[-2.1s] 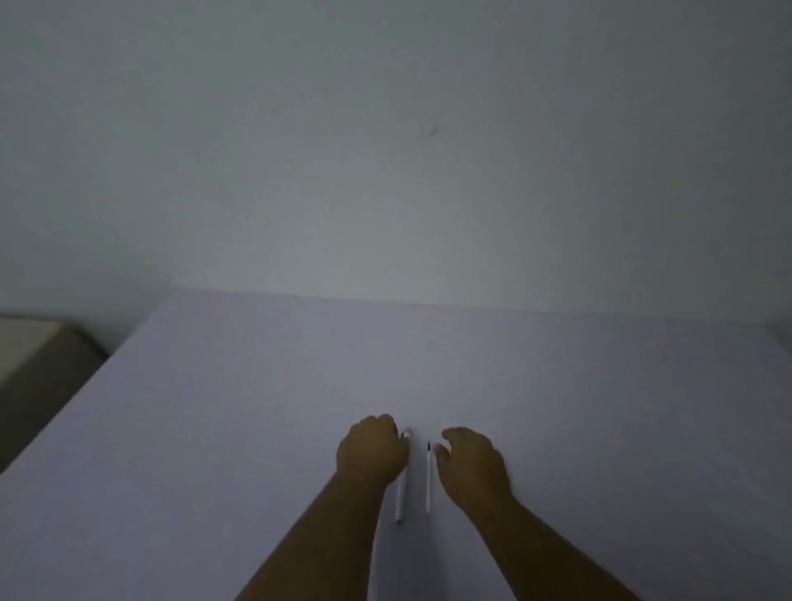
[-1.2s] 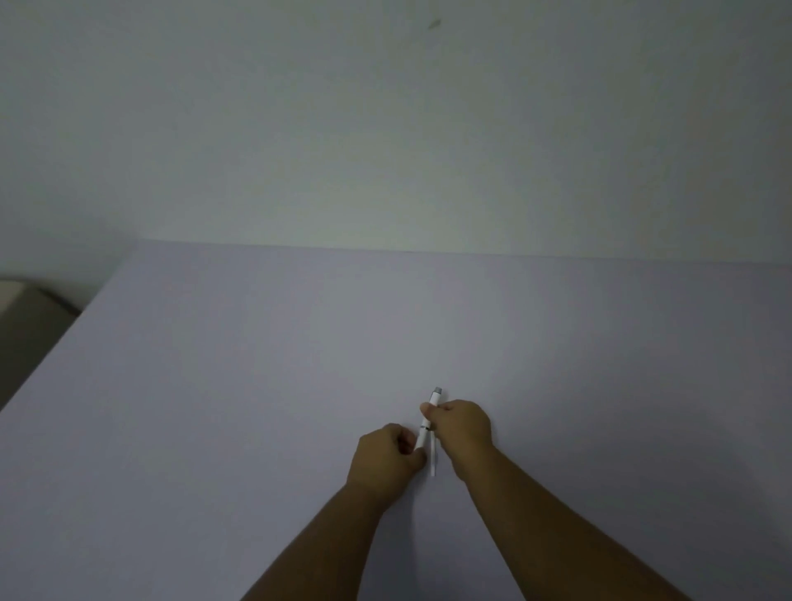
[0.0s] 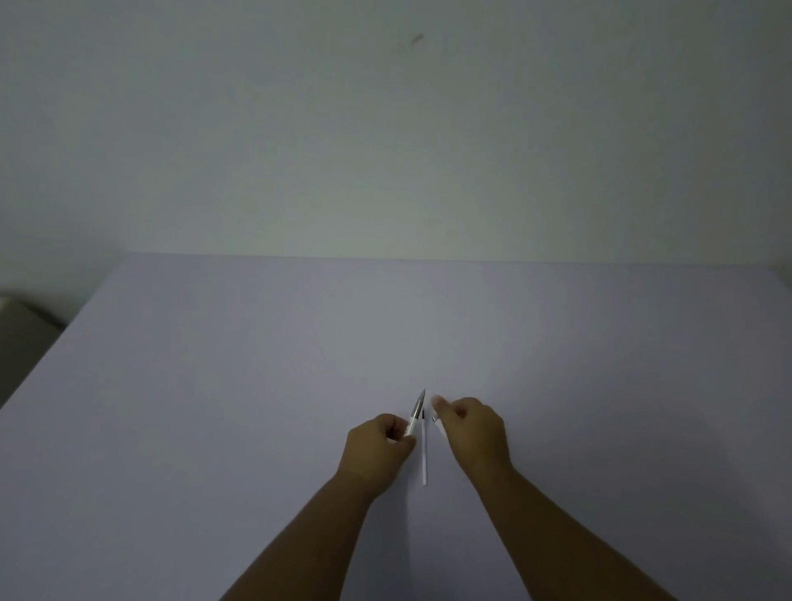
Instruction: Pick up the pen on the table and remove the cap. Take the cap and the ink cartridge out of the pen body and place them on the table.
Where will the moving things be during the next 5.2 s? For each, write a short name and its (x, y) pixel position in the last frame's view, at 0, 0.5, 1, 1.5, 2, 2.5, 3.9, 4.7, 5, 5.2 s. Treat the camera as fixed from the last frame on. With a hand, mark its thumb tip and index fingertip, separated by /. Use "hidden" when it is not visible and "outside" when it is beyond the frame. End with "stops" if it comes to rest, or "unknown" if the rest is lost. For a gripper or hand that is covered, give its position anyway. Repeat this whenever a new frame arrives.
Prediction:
white pen barrel: (408, 432) (423, 416) (430, 410) (435, 409) (434, 406) (435, 405) (429, 416) (421, 430) stops
silver pen tip section: (418, 404) (445, 393) (454, 389) (458, 391) (459, 387) (461, 384) (492, 346) (470, 416) (464, 436) (468, 431)
black and yellow ink cartridge: hidden hidden hidden hidden hidden hidden (446, 389) (432, 405) stops
left hand: (409, 432)/(409, 431) (420, 410)/(424, 417) (426, 406)/(430, 410) (429, 405)/(433, 407) (431, 402)/(432, 402) (431, 400)/(433, 404) (421, 419)/(438, 405) (415, 436)/(427, 422) stops
right hand: (435, 396)/(446, 421) (431, 381)/(430, 391) (440, 384)/(437, 381) (440, 373)/(441, 377) (442, 369)/(441, 369) (449, 372)/(442, 366) (481, 337)/(487, 332) (470, 421)/(462, 418) (472, 423)/(465, 417) (467, 414)/(463, 412)

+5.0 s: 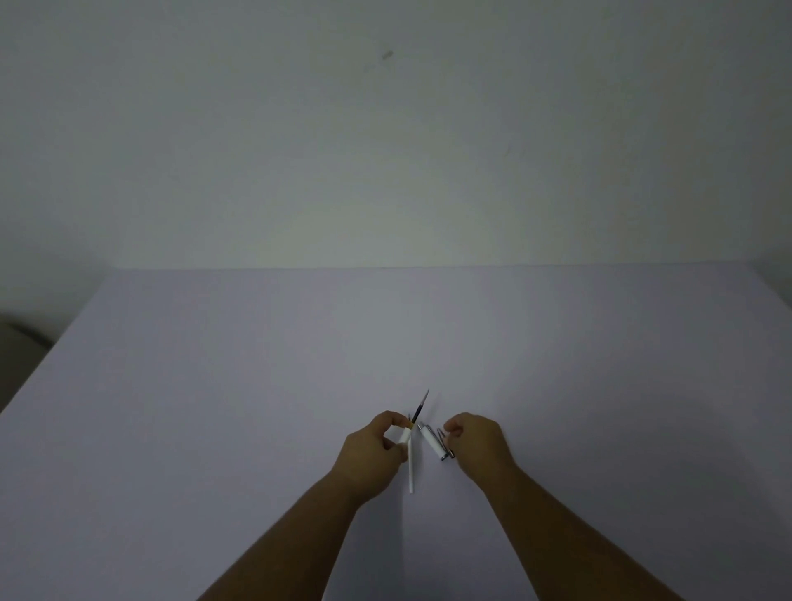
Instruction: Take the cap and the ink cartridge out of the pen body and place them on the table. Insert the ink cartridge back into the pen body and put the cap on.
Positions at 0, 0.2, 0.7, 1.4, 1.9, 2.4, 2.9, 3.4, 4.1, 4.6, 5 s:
white pen barrel: (405, 437) (405, 437) (406, 432) (397, 428) (376, 431) (391, 438) (403, 426) (401, 426) (406, 428) stops
silver pen tip section: (445, 442) (449, 438) (449, 438) (449, 438) (449, 438) (449, 438) (449, 438) (449, 438) (441, 365) (422, 398) (423, 396)
black and yellow ink cartridge: (417, 413) (418, 414) (472, 412) (468, 443) (469, 456) stops
white ink cartridge: (411, 457) (411, 457) (411, 457) (411, 457) (399, 452) (419, 395) (420, 402) (411, 403) (420, 403) hidden hidden
left hand: (399, 445)/(412, 429) (401, 443)/(412, 428) (404, 438)/(406, 418) (397, 433)/(394, 427) (378, 434)/(374, 433) (393, 442)/(390, 440) (406, 431)/(401, 427) (404, 428)/(403, 417) (405, 431)/(413, 407) (411, 428)/(409, 411) (409, 424)/(409, 413)
right hand: (457, 429)/(450, 423) (452, 420)/(448, 418) (479, 394)/(474, 409) (467, 419)/(477, 436) (414, 459)/(412, 457) (418, 396)/(413, 406) (417, 398)/(416, 407) (438, 394)/(439, 409) (445, 358)/(441, 363) (425, 384)/(420, 382) (411, 385)/(417, 394)

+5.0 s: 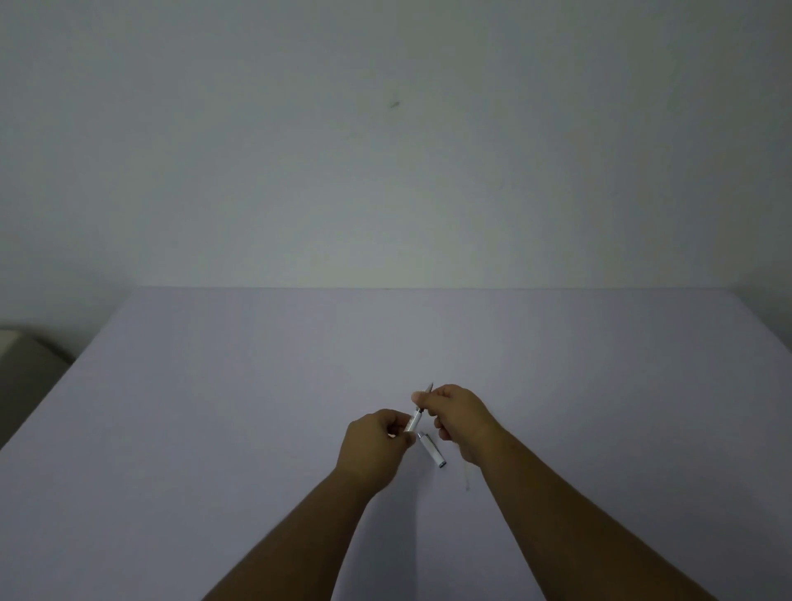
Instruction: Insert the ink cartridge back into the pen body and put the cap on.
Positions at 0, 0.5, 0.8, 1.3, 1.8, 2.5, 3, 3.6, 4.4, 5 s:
white pen barrel: (410, 427) (412, 426) (413, 429) (414, 431) (420, 432) (424, 430) (423, 429) (419, 432) (398, 446) (408, 443)
white pen cap with clip: (433, 451) (433, 451) (433, 451) (433, 451) (433, 451) (433, 451) (433, 451) (433, 451) (427, 404) (419, 402)
silver pen tip section: (423, 399) (427, 398) (428, 402) (427, 405) (436, 406) (440, 406) (439, 404) (432, 406) (406, 411) hidden
left hand: (410, 428)/(411, 419) (413, 426)/(411, 419) (415, 431)/(411, 424) (418, 433)/(415, 430) (426, 434)/(420, 430) (430, 436)/(423, 432) (429, 435)/(422, 432) (428, 438)/(418, 434) (410, 449)/(399, 445) (417, 447)/(408, 443)
right hand: (412, 393)/(418, 402) (416, 387)/(418, 401) (415, 393)/(416, 403) (414, 388)/(421, 407) (420, 394)/(431, 413) (422, 388)/(435, 406) (426, 399)/(426, 402) (420, 401)/(423, 406) (428, 396)/(426, 404) (420, 396)/(413, 402)

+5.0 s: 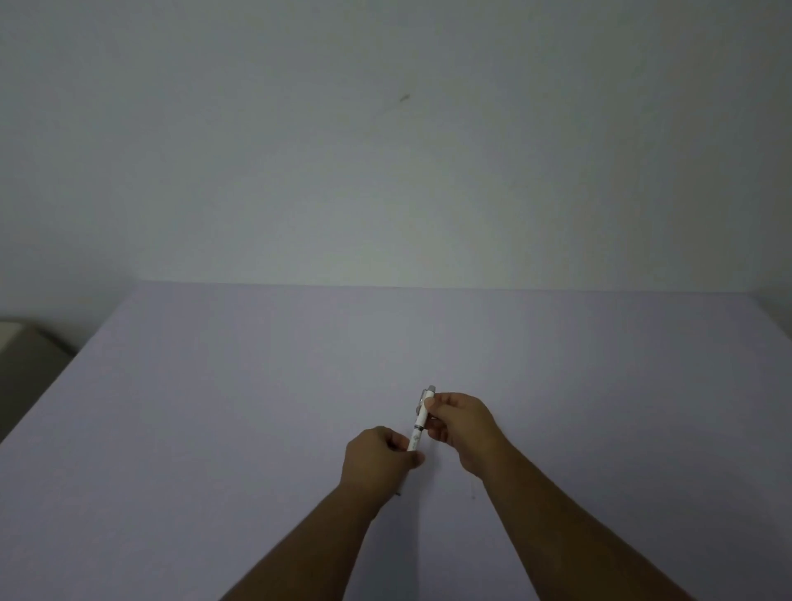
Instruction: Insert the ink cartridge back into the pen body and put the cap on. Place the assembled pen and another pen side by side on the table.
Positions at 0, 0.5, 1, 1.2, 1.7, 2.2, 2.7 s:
white pen barrel: (412, 450) (409, 453) (406, 464) (410, 465) (410, 467) (411, 467) (410, 474)
white pen cap with clip: (424, 408) (419, 415) (413, 428) stops
black and yellow ink cartridge: hidden hidden (466, 445) (457, 449) (443, 455) (442, 454) (443, 461)
left hand: (422, 454)/(412, 450) (417, 455)/(408, 452) (416, 466)/(407, 463) (419, 468)/(409, 466) (422, 467)/(408, 469) (424, 463)/(407, 470) (417, 449)/(394, 455)
right hand: (425, 400)/(418, 407) (420, 407)/(415, 416) (470, 448)/(473, 442) (463, 451)/(461, 446) (444, 450)/(447, 449) (439, 449)/(444, 450) (462, 432)/(455, 430)

